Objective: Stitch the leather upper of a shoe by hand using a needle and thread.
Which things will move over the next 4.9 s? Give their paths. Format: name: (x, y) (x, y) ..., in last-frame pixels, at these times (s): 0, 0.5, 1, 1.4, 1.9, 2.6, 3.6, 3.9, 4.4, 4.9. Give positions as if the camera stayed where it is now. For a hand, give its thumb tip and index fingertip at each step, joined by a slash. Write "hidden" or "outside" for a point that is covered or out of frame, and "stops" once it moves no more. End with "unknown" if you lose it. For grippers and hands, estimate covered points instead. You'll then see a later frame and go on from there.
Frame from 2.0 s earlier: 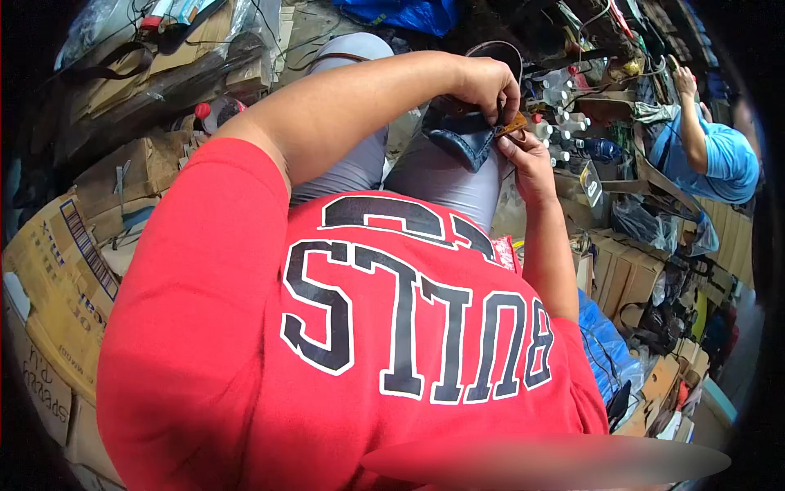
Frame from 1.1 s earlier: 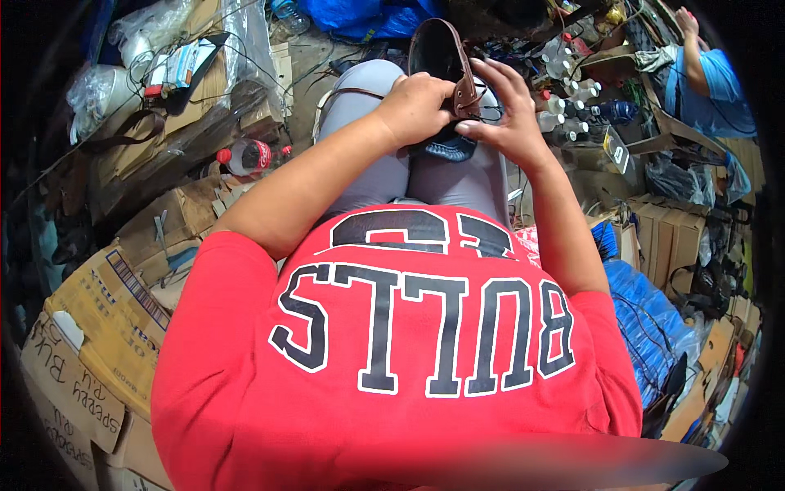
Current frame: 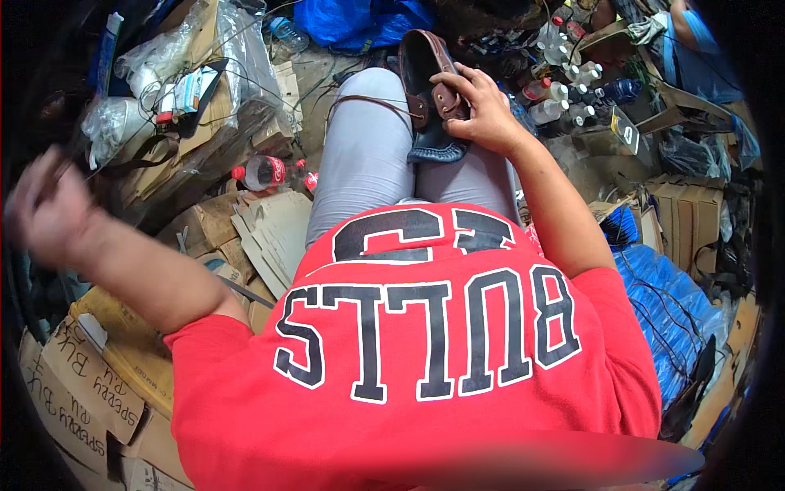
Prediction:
brown and navy leather shoe: (432, 95) (433, 95) (435, 94) (434, 93) (431, 92) (433, 88) (448, 100) (437, 99) (435, 100) (446, 112)
needle with black thread: (384, 87) (431, 109) (452, 108) (464, 105) (455, 113) (468, 104) (493, 104) (501, 104) (478, 120) (484, 120)
left hand: (66, 142)/(62, 161) (411, 109)/(418, 101) (435, 113)/(438, 106) (433, 113)/(436, 105) (425, 113)/(429, 103) (452, 101)/(435, 78) (461, 128)/(448, 111) (447, 115)/(448, 108) (433, 122)/(445, 114) (466, 119)/(472, 95)
right hand: (452, 125)/(436, 78) (457, 108)/(460, 85) (478, 104)/(473, 83) (480, 103)/(474, 80) (461, 122)/(460, 102) (461, 107)/(464, 101) (731, 198)/(731, 198) (521, 113)/(512, 104) (483, 123)/(476, 120) (492, 129)/(487, 124)

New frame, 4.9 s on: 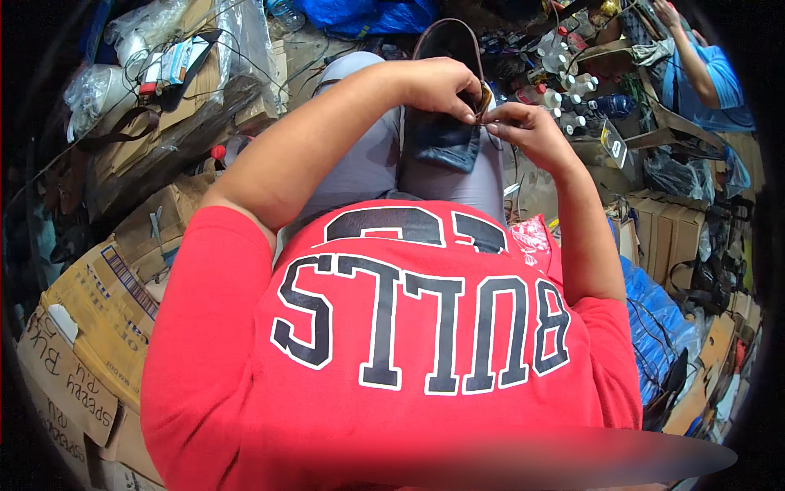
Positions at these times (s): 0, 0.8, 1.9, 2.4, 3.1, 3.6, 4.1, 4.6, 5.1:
brown and navy leather shoe: (445, 108) (457, 113) (439, 91) (431, 95) stops
needle with black thread: (483, 122) (488, 110) hidden (373, 56) (499, 98) (541, 120) (548, 145) (484, 127) (479, 114)
left hand: (466, 118)/(474, 95) (473, 118)/(488, 106) (434, 114)/(439, 106) (359, 52)/(364, 51) (231, 64)/(234, 36) (438, 112)/(434, 99) (439, 114)/(431, 104) (433, 116)/(425, 105) (435, 117)/(424, 104)
right hand: (490, 131)/(485, 125) (501, 127)/(497, 124) (448, 133)/(447, 75) (436, 138)/(430, 79) (458, 139)/(470, 86) (598, 125)/(596, 125) (674, 189)/(676, 181) (495, 113)/(483, 102) (487, 118)/(489, 113)

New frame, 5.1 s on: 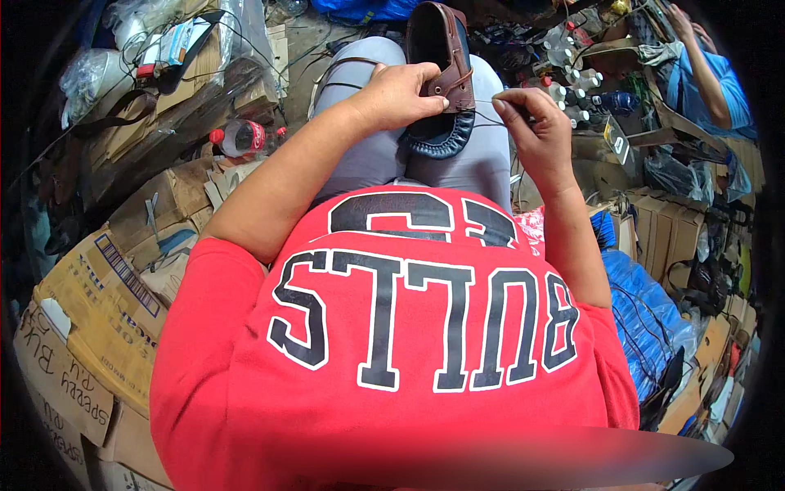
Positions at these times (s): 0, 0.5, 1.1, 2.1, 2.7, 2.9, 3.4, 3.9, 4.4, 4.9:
brown and navy leather shoe: (442, 80) (441, 80) (440, 79) (452, 82) (463, 75) (472, 72) (433, 122) stops
needle with black thread: (488, 102) (477, 112) (475, 111) (478, 104) (443, 73) (318, 19) (477, 89) (487, 131) (569, 106) (471, 40)
left hand: (442, 103)/(431, 90) (444, 105)/(435, 90) (447, 113)/(436, 91) (451, 97)/(476, 91) (417, 53)/(427, 54) outside (457, 72)/(473, 63) (389, 157)/(377, 141) (565, 101)/(560, 95) (386, 10)/(394, 6)
right hand: (496, 106)/(498, 101) (490, 113)/(491, 107) (489, 117)/(489, 111) (481, 109)/(482, 100) (490, 102)/(500, 85) (497, 102)/(503, 86) (488, 109)/(485, 80) (610, 96)/(599, 71) (577, 137)/(569, 124) (606, 121)/(604, 101)

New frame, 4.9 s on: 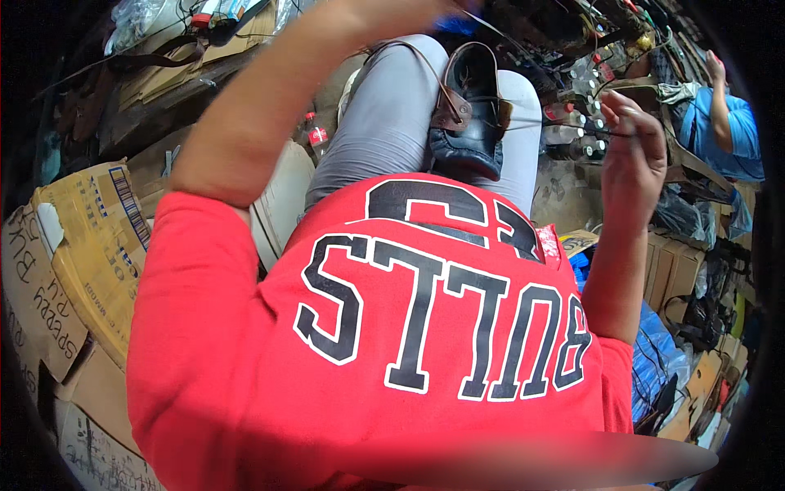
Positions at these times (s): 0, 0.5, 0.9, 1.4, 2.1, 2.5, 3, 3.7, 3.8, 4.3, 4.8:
needle with black thread: (515, 43) (427, 70) (486, 105) (413, 99) (509, 120) (537, 117) (503, 113) (520, 184) (547, 184) (394, 101) (232, 89)
blue-handled scissors: hidden hidden hidden hidden hidden hidden hidden (526, 203) (526, 203) (526, 203) (505, 200)
left hand: (443, 6)/(450, 4) (395, 51)/(413, 28) (431, 82)/(407, 78) (384, 83)/(353, 87) (534, 25)/(528, 12) (517, 119)/(538, 104) (450, 30)/(439, 31) outside (450, 1)/(457, 8) (279, 91)/(279, 105) (118, 49)/(106, 74)
right hand: (625, 127)/(623, 109) (586, 217)/(585, 193) (557, 99)/(551, 101) (573, 122)/(573, 150) (542, 132)/(511, 129) (566, 129)/(529, 122) (546, 152)/(530, 145) (548, 227)/(534, 231) (582, 237)/(559, 228) (579, 90)/(577, 102) (474, 200)/(479, 202)

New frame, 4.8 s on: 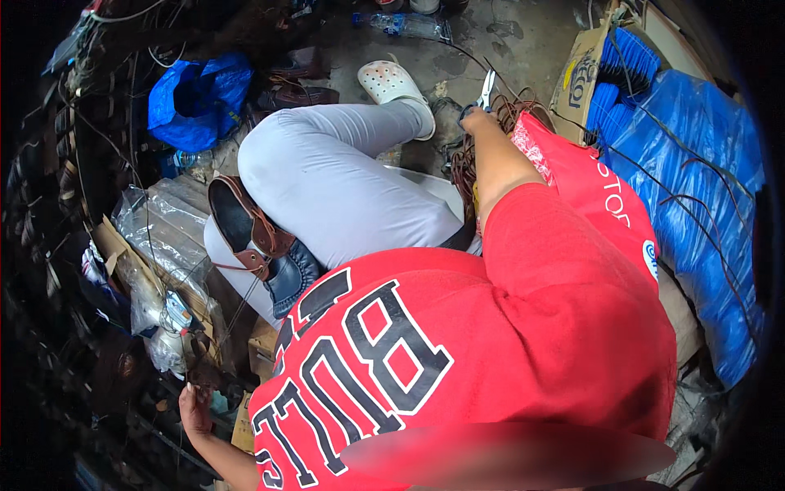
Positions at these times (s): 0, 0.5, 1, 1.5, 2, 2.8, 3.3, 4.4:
brown and navy leather shoe: (261, 245) (261, 245) (261, 245) (266, 229) (266, 235) (260, 238) stops
needle with black thread: (233, 313) (248, 353) (256, 286) (281, 234) (278, 238) (270, 240) hidden hidden
blue-handled scissors: (482, 98) (488, 101) (489, 114) (404, 164) (329, 304) (265, 319) (247, 329) (257, 316)
left hand: (185, 383)/(194, 389) (210, 398)/(217, 403) (227, 287)/(213, 275) (284, 244)/(274, 235) (278, 244)/(272, 241) (271, 244)/(266, 243) (276, 248)/(271, 246) (281, 253)/(275, 252)
right hand: (464, 121)/(474, 110) (478, 115)/(482, 114) (479, 104)/(490, 109) (481, 136)/(484, 113) (379, 344)/(369, 259) (304, 327)/(338, 242) (297, 314)/(313, 241) (320, 289)/(323, 240)

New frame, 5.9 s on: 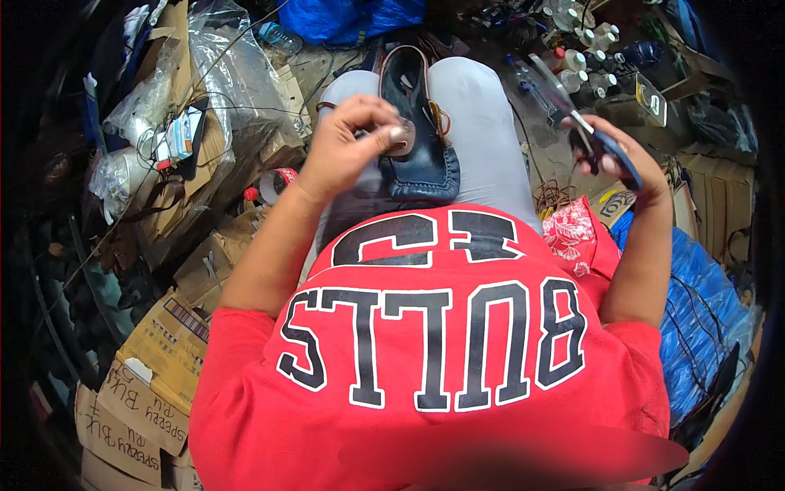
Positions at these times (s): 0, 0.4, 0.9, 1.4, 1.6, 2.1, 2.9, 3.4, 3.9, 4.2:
brown and navy leather shoe: (416, 126) (417, 131) (427, 107) (518, 65) (489, 105) (452, 137) (384, 147) stops
needle with black thread: (399, 125) (412, 68) (411, 59) (483, 38) (445, 75) (414, 161) (396, 84) (400, 106) (378, 87) (383, 68)
blue-handled scissors: (586, 128) (554, 175) (535, 174) hidden hidden hidden hidden hidden hidden hidden
left hand: (397, 133)/(398, 129) (406, 63)/(408, 62) (408, 26)/(413, 25) (465, 36)/(470, 34) (432, 79)/(436, 74) (422, 130)/(429, 129) (376, 95)/(388, 96) (370, 107)/(382, 69) (354, 85)/(352, 75) (356, 83)/(345, 86)
right hand: (591, 168)/(565, 124) (551, 178)/(559, 183) (534, 179)/(538, 182) (557, 45)/(520, 58) (496, 88)/(482, 82) (465, 135)/(462, 88) (409, 101)/(395, 90) (405, 109)/(402, 112) (410, 103)/(407, 111) (416, 42)/(397, 51)

